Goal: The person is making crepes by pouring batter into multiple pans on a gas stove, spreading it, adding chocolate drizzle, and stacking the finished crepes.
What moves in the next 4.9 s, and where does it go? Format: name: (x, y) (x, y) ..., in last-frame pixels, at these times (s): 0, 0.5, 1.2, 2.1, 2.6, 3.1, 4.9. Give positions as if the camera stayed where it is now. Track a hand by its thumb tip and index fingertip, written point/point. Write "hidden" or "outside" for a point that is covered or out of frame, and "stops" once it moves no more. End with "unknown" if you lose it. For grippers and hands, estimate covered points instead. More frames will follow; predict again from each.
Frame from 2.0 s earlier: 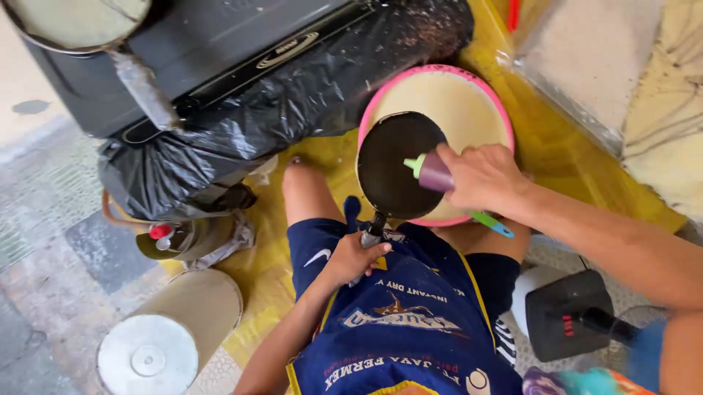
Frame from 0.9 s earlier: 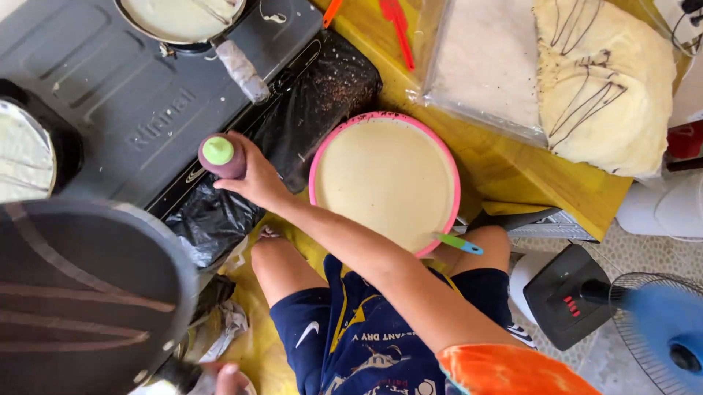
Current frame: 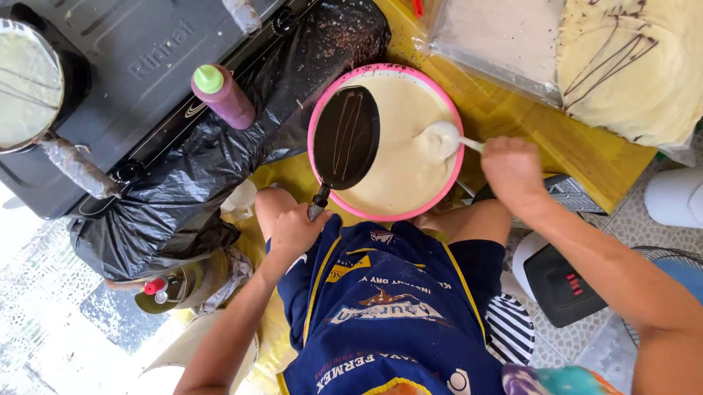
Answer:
small black frying pan with wrapped handle: (346, 137) (360, 125) (356, 115) (402, 140) (384, 140) (386, 136) (10, 86)
small black frying pan with wrapped handle: (20, 86) (20, 86) (20, 86) (20, 86) (20, 86) (20, 86) outside
ladle with green handle: (464, 142) (435, 145) (424, 117) (456, 121) (464, 125) (447, 172) (442, 208)
crepe with chocolate drizzle: (20, 86) (20, 86) (20, 86) (20, 86) (20, 86) (20, 86) outside
left hand: (332, 211)/(308, 223) (343, 183)/(333, 196) (358, 198)/(359, 210) (381, 217)/(369, 225) (360, 211)/(344, 220) (315, 188)/(317, 200) (68, 143)/(91, 154)
right hand: (498, 158)/(496, 155) (488, 182)/(487, 157) (488, 160)/(475, 138) (496, 177)/(500, 151) (505, 178)/(511, 153) (477, 200)/(469, 182) (410, 105)/(382, 94)

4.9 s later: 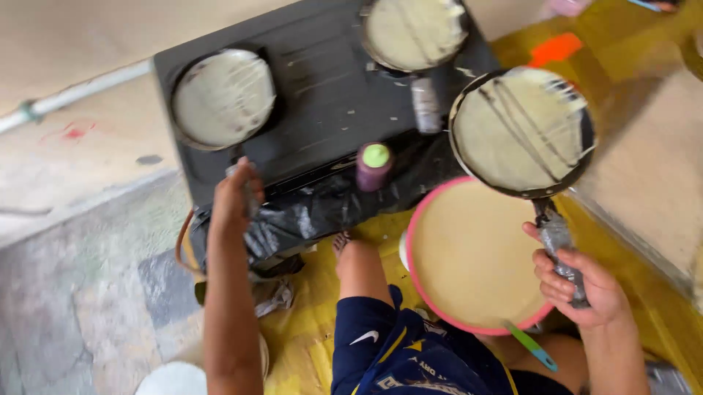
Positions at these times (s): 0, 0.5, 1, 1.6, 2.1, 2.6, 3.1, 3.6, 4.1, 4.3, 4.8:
small black frying pan with wrapped handle: (522, 132) outside outside (436, 141) (328, 150) (325, 149) (208, 164) (350, 228) (468, 274) (464, 271) (221, 240)
chocolate squeeze bottle with green cap: (373, 167) (373, 167) (373, 167) (373, 167) (373, 167) (373, 167) (373, 167) (433, 226) (516, 309) (525, 346) (356, 169)
crepe with chocolate drizzle: (520, 129) hidden hidden outside outside outside outside outside outside stops
right hand: (560, 258)/(528, 232) outside outside (497, 270)/(455, 278) outside outside (412, 231)/(432, 178) (414, 251)/(434, 204) (518, 342)/(526, 289) (519, 358)/(525, 305) (341, 189)/(372, 158)

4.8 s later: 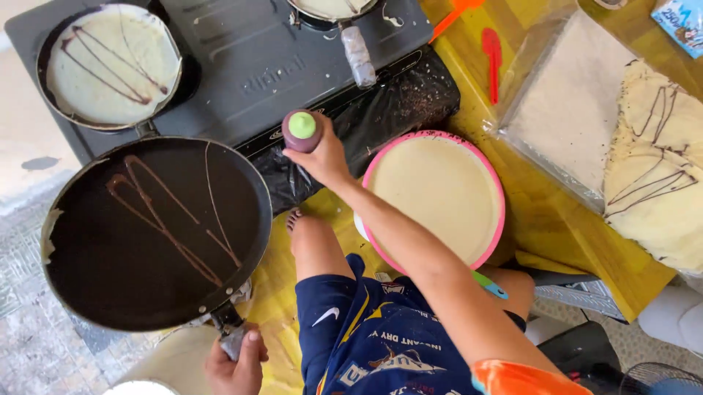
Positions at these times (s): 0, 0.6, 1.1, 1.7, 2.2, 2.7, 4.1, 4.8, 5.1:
small black frying pan with wrapped handle: (157, 233) (389, 215) (421, 193) (417, 175) (425, 169) (468, 215) (449, 198) (436, 191) (409, 192)
ladle with green handle: (487, 283) (469, 264) (534, 237) (503, 217) (521, 221) (523, 226) (505, 252) (473, 277) (486, 281)
left hand: (257, 328)/(261, 332) (366, 291)/(349, 306) (374, 248)/(349, 250) (389, 224)/(380, 245) (407, 248)/(405, 264) (434, 250)/(419, 267) (374, 253)/(361, 246) (374, 240)/(359, 242) (392, 267)/(384, 277)
right hand: (289, 154)/(317, 116) (472, 266)/(474, 273) (561, 261)/(566, 258) (536, 264)/(534, 241) (568, 280)/(561, 255) (548, 283)/(556, 259) (524, 291)/(527, 271) (478, 289)/(474, 274) (456, 192)/(462, 170)

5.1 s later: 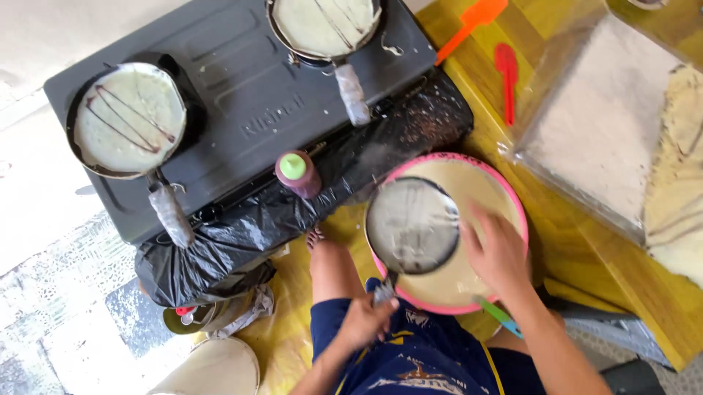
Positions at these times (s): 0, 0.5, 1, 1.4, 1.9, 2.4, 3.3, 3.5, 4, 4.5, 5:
small black frying pan with wrapped handle: (412, 225) (363, 56) (328, 10) (325, 18) stops
small black frying pan with wrapped handle: (324, 20) outside (596, 123) outside outside (209, 201) (447, 271) (453, 268) (415, 242) (274, 202) (285, 195)
chocolate squeeze bottle with green cap: (299, 176) (299, 176) (299, 176) (299, 176) (299, 176) (299, 176) (483, 273) (507, 293) (467, 263) (382, 170) (347, 173)
crepe with chocolate drizzle: (324, 20) outside (592, 126) (647, 134) outside stops
left hand: (395, 301)/(388, 310) (374, 136)/(374, 159) (334, 74)/(348, 100) (325, 178)/(349, 205) (406, 254)/(411, 249) (310, 317)/(298, 308) (416, 344)/(401, 350) (422, 344)/(408, 350) (396, 330)/(382, 340) (304, 311)/(300, 323) (317, 320)/(321, 317)
right hand: (460, 228)/(467, 203) (403, 43)/(386, 51) (618, 238)/(583, 214) outside outside (337, 237)/(339, 221) (482, 314)/(492, 271) (502, 326)/(515, 279) (460, 289)/(467, 239) (365, 193)/(389, 149) (484, 119)/(495, 95)

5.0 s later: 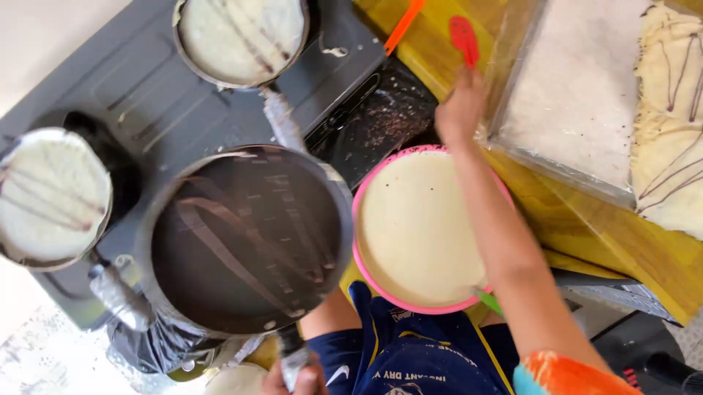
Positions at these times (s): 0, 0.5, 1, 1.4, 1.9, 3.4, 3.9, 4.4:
small black frying pan with wrapped handle: (247, 239) (468, 219) outside (630, 349) (419, 217) (408, 231) (398, 219) (420, 207)
chocolate squeeze bottle with green cap: (308, 205) (282, 209) stops
ladle with green handle: (488, 300) (488, 300) (488, 300) (488, 300) (488, 300) (514, 276) (493, 256) (500, 279)
red spatula: (466, 46) (562, 187) outside (643, 372) (484, 114) (473, 94) stops
left hand: (310, 365)/(316, 356) (436, 311)/(422, 334) outside outside (408, 332)/(393, 374) (385, 292)/(369, 304) (383, 278)/(377, 296) (419, 296)/(419, 305)
right hand: (448, 100)/(455, 72) (563, 217)/(570, 196) outside (616, 388)/(610, 394) (498, 151)/(493, 121) (575, 324)/(574, 297) (551, 311)/(551, 292) (572, 344)/(567, 324)

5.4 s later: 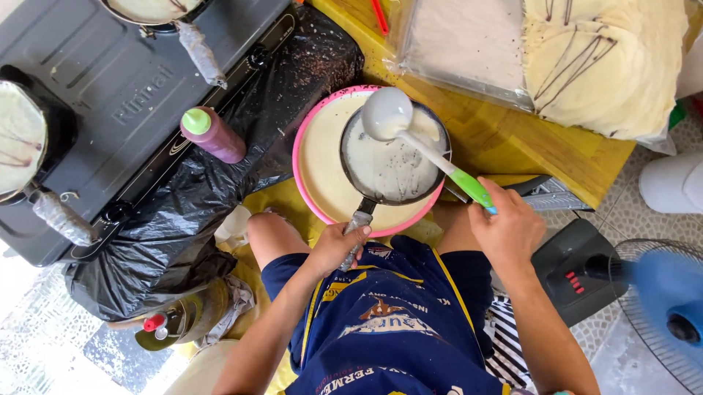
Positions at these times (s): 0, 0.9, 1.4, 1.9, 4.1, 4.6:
small black frying pan with wrapped handle: (13, 140) (13, 140) (13, 140) (13, 140) outside (326, 8)
small black frying pan with wrapped handle: (394, 151) (353, 151) (365, 158) (355, 139) hidden hidden
ladle with green handle: (431, 154) (444, 171) (426, 206) (424, 219) (424, 233) hidden
crepe with chocolate drizzle: (13, 140) (13, 140) (13, 140) (13, 140) outside outside
left hand: (371, 227)/(362, 242) (323, 221)/(298, 231) (308, 211)/(293, 219) (333, 214)/(318, 221) (271, 238)/(268, 224) (408, 147)/(386, 118)
right hand: (479, 204)/(483, 181) (480, 208)/(485, 191) (451, 225)/(445, 210) (420, 232)/(424, 214) (620, 63)/(651, 13) (403, 113)/(383, 131)

